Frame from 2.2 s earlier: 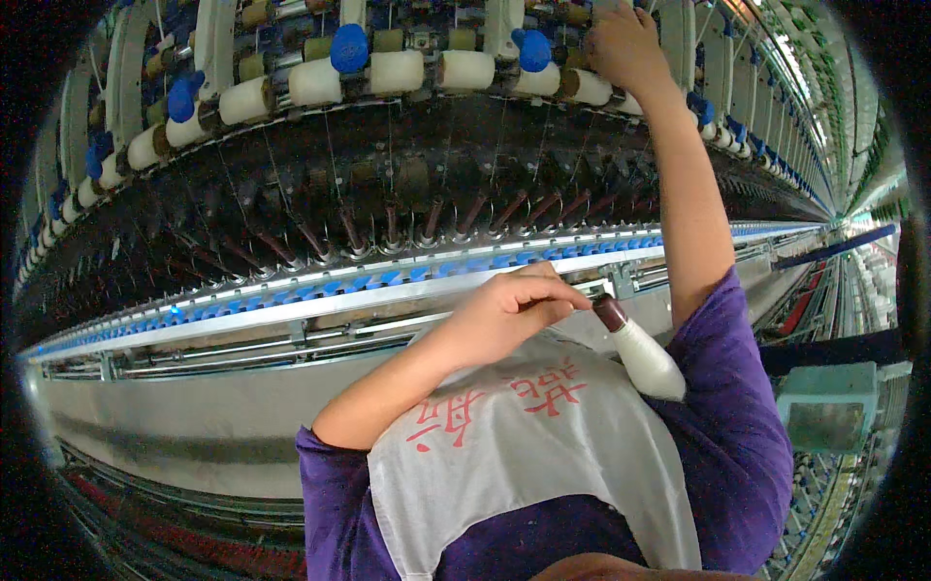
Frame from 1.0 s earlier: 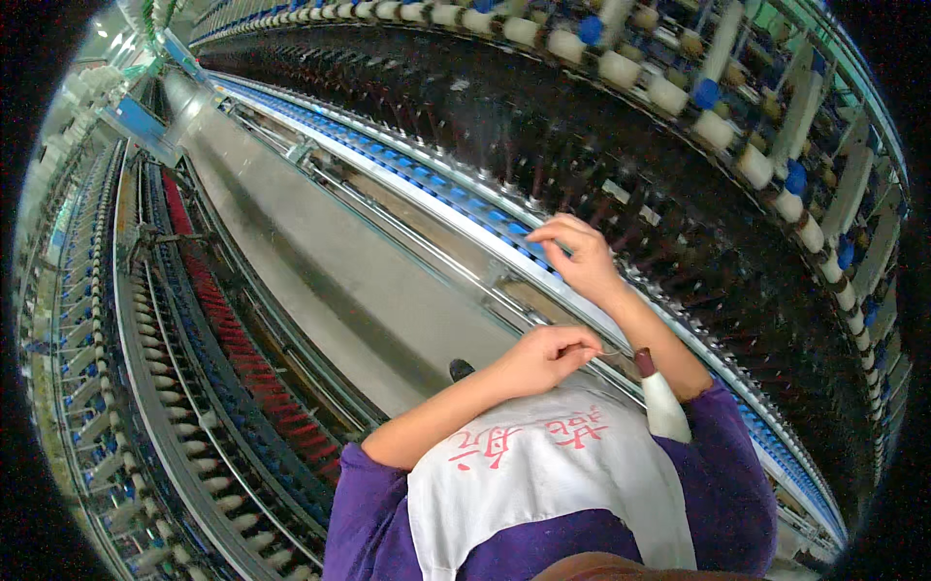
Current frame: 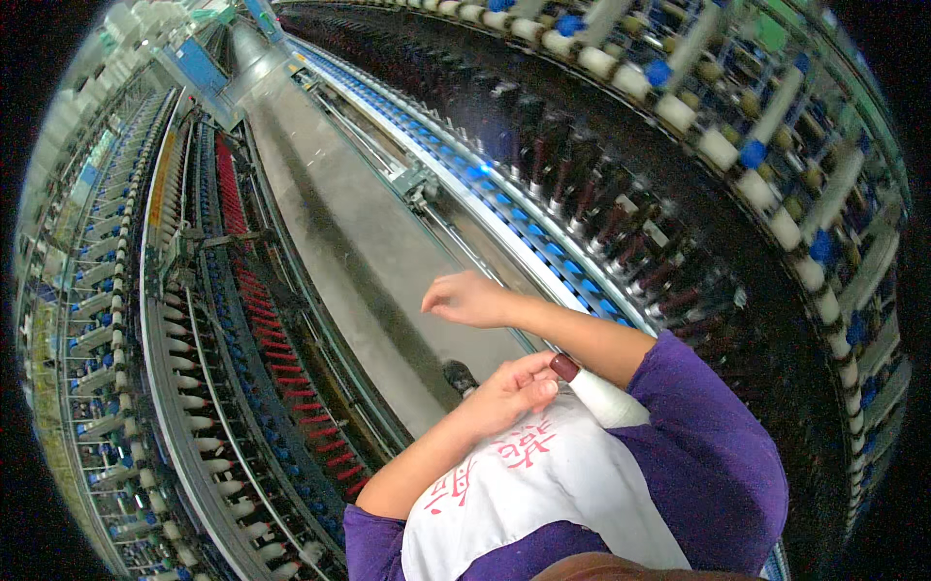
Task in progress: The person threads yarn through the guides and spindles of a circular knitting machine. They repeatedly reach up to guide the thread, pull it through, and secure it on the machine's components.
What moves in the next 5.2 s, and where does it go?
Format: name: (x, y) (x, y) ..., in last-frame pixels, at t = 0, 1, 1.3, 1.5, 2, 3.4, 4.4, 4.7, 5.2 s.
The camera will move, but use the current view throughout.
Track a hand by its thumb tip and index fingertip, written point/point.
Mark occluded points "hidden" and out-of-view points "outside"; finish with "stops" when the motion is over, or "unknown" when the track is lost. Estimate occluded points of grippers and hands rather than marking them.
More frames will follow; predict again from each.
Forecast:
white yarn bobbin with maroon tip: (599, 394) (433, 155) (406, 131) (381, 120) (405, 142) hidden hidden hidden hidden
left hand: (556, 385)/(573, 373) (442, 139)/(434, 145) (416, 119)/(416, 130) (396, 108)/(396, 119) (411, 141)/(408, 138) (377, 192)/(373, 188) (372, 193)/(367, 191) (369, 197)/(365, 194) (385, 184)/(380, 182)
right hand: (437, 310)/(431, 308) (495, 110)/(514, 104) (509, 105)/(523, 105) (512, 112)/(518, 104) (504, 106)/(507, 97) (506, 110)/(511, 102) (522, 112)/(524, 124) (503, 156)/(505, 162) (506, 116)/(516, 105)

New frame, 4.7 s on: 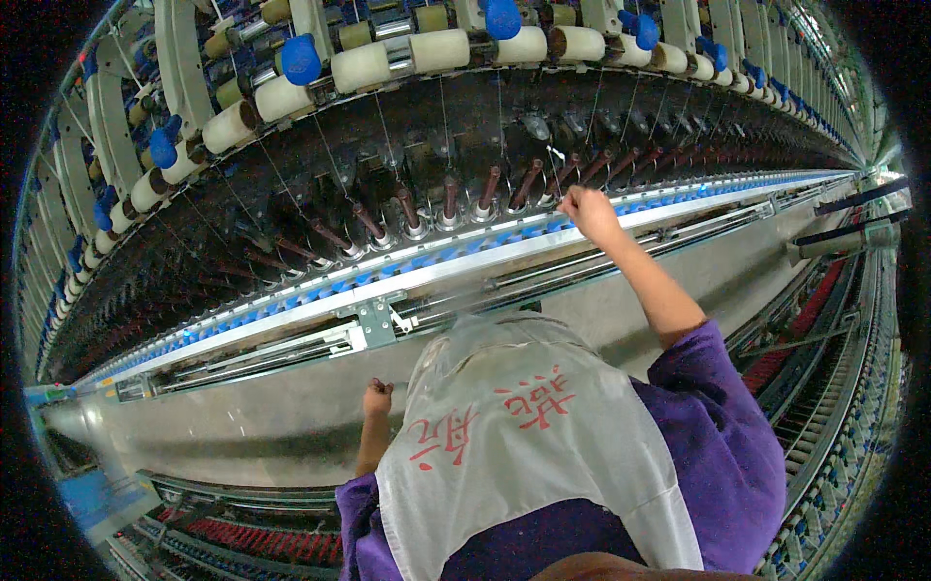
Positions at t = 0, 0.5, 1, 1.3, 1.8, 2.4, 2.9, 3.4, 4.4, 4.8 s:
white yarn bobbin with maroon tip: hidden hidden hidden hidden hidden hidden (396, 365) (401, 358) (413, 344) (406, 356)
left hand: (392, 387)/(383, 390) (391, 360)/(381, 365) (397, 385)/(387, 388) (389, 377)/(379, 382) (398, 373)/(388, 376) (395, 380)/(386, 383) (389, 360)/(379, 362) (405, 415)/(399, 418) (400, 344)/(390, 345) (399, 348)/(388, 350)
right hand: (561, 200)/(570, 203) (546, 161)/(552, 141) (543, 160)/(547, 147) (547, 148)/(550, 137) (541, 152)/(557, 154) (569, 238)/(575, 228) outside outside outside outside

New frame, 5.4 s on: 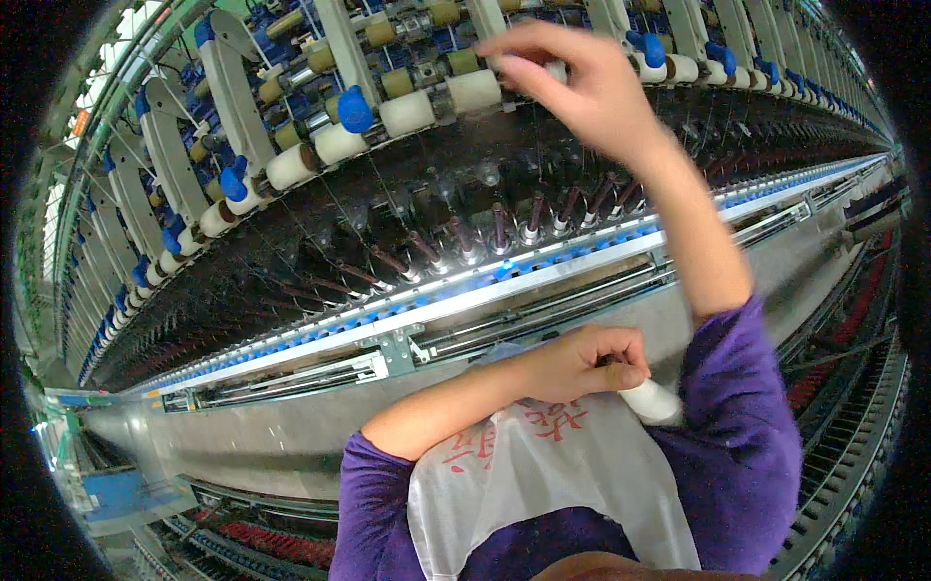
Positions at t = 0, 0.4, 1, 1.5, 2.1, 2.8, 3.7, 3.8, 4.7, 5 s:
white yarn bobbin with maroon tip: (649, 398) (699, 360) (723, 367) (724, 377) (721, 361) (710, 349) (723, 345) (724, 347) (716, 356) (702, 355)
thin white yarn strand: hidden (659, 324) (673, 287) (687, 303) (665, 295) (649, 306) hidden hidden (666, 292) (659, 288)
left hand: (642, 377)/(639, 378) (479, 236)/(493, 247) (498, 291)/(496, 293) (508, 268)/(508, 253) (491, 278)/(492, 277) (495, 275)/(494, 274) (511, 291)/(509, 293) (509, 288)/(507, 287) (497, 276)/(500, 279) (491, 222)/(494, 219)
right hand: (508, 71)/(490, 60) (568, 316)/(541, 289) (631, 205)/(620, 215) (636, 229)/(625, 236) (614, 220)/(602, 229) (564, 257)/(558, 263) (640, 205)/(628, 214) (638, 208)/(627, 217) (610, 223)/(597, 232) (544, 265)/(537, 274)

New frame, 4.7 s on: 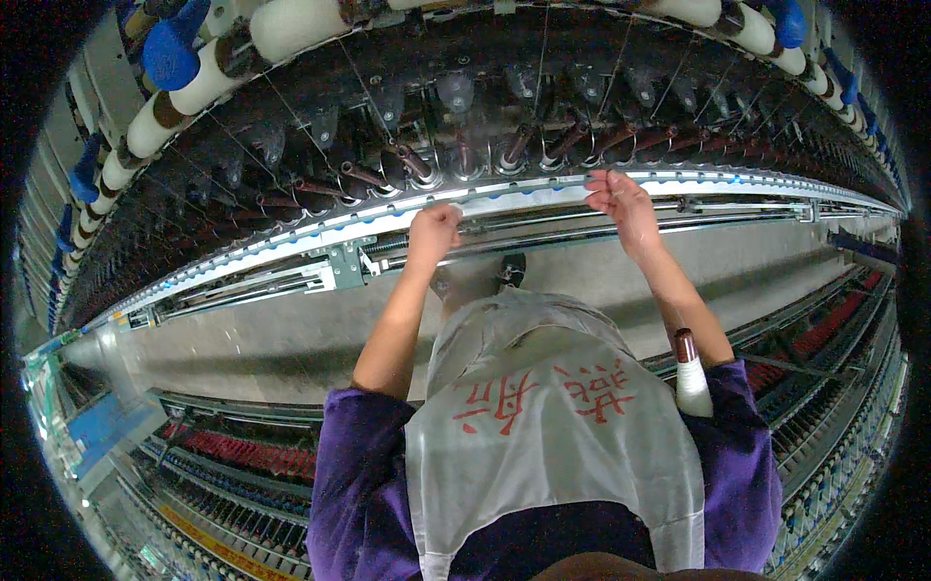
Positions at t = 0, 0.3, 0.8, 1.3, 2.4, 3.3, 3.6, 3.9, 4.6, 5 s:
white yarn bobbin with maroon tip: (691, 378) (677, 377) (704, 377) (700, 377) (666, 389) (590, 432) (591, 399) (563, 401) (548, 407) (407, 407)
thin white yarn strand: (659, 279) (653, 273) (641, 263) (631, 289) hidden (394, 469) hidden hidden hidden (362, 402)
left hand: (457, 206)/(460, 210) (452, 148)/(458, 144) (428, 255)/(430, 248) (481, 208)/(459, 170) (490, 249)/(490, 231) (355, 451)/(412, 448) (366, 431)/(395, 426) (395, 433)/(405, 422) (348, 367)/(350, 358) (278, 438)/(275, 427)
right hand: (614, 175)/(593, 178) (516, 211)/(506, 217) (613, 208)/(592, 215) (587, 233)/(571, 241) (534, 189)/(530, 180) outside outside outside (374, 387)/(364, 380) (309, 430)/(312, 421)

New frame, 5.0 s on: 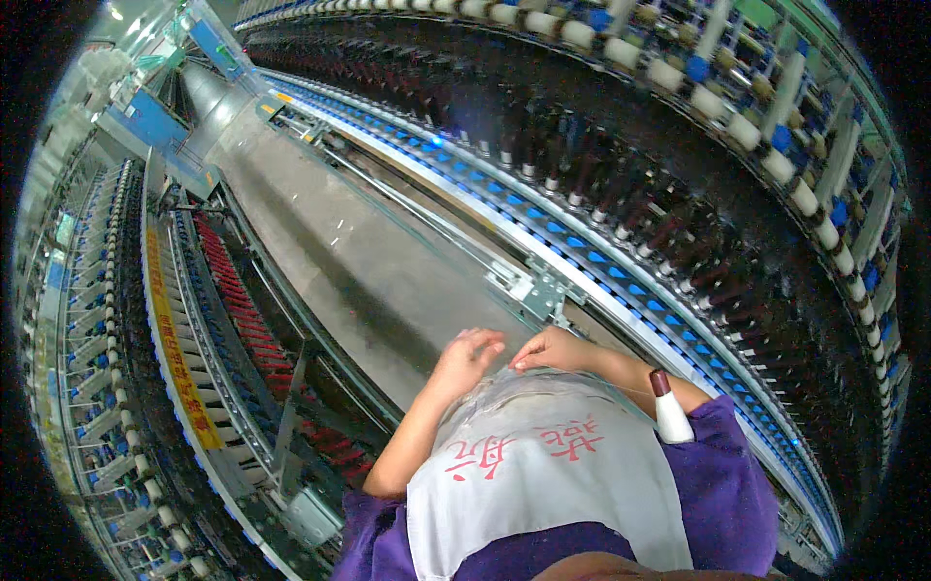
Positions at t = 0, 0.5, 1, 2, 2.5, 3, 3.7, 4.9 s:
white yarn bobbin with maroon tip: (669, 410) (533, 319) (475, 175) (384, 251) (395, 265) (400, 262) (396, 245) (380, 246)
thin white yarn strand: (618, 388) (525, 273) (437, 179) hidden hidden hidden hidden hidden
left hand: (501, 346)/(503, 335) (122, 262)/(145, 217) (229, 83)/(269, 70) outside outside outside (390, 145)/(395, 149) (366, 148)/(366, 150)
right hand: (520, 369)/(514, 366) (391, 300)/(394, 304) (362, 181)/(364, 187) (402, 154)/(404, 156) (408, 168)/(409, 171) (406, 169)/(406, 172) (404, 166)/(408, 170) (444, 146)/(451, 139)

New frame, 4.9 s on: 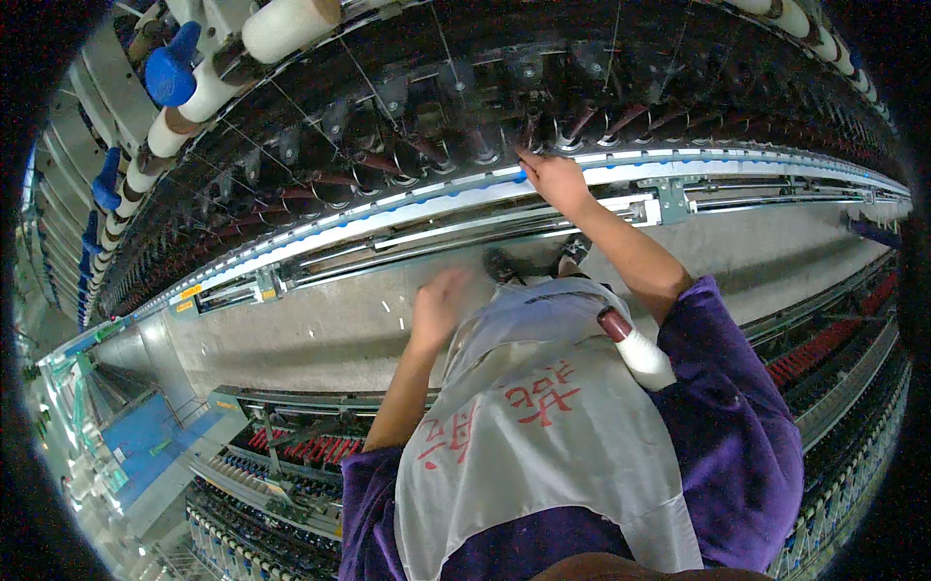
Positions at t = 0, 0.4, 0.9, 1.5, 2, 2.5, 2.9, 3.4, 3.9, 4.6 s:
white yarn bobbin with maroon tip: (639, 352) (596, 355) (544, 339) (576, 338) (705, 387) (719, 376) (679, 361) (687, 353) (757, 367) (778, 382)
thin white yarn strand: hidden hidden (476, 285) (500, 293) (684, 297) hidden hidden hidden (685, 273) (733, 298)
left hand: (466, 278)/(463, 277) (445, 289)/(444, 284) (440, 282)/(438, 281) (451, 270)/(449, 269) (486, 202)/(484, 195) (517, 174)/(512, 160) (501, 161)/(498, 157) (486, 147)/(494, 147) (498, 207)/(495, 201) (530, 194)/(512, 166)
right hand: (525, 168)/(520, 152) (528, 166)/(526, 159) (523, 160)/(529, 159) (523, 226)/(523, 213) (638, 199)/(619, 201) (685, 161)/(670, 166) (667, 148)/(655, 159) (583, 200)/(569, 197) (646, 205)/(632, 211) (724, 245)/(700, 251)

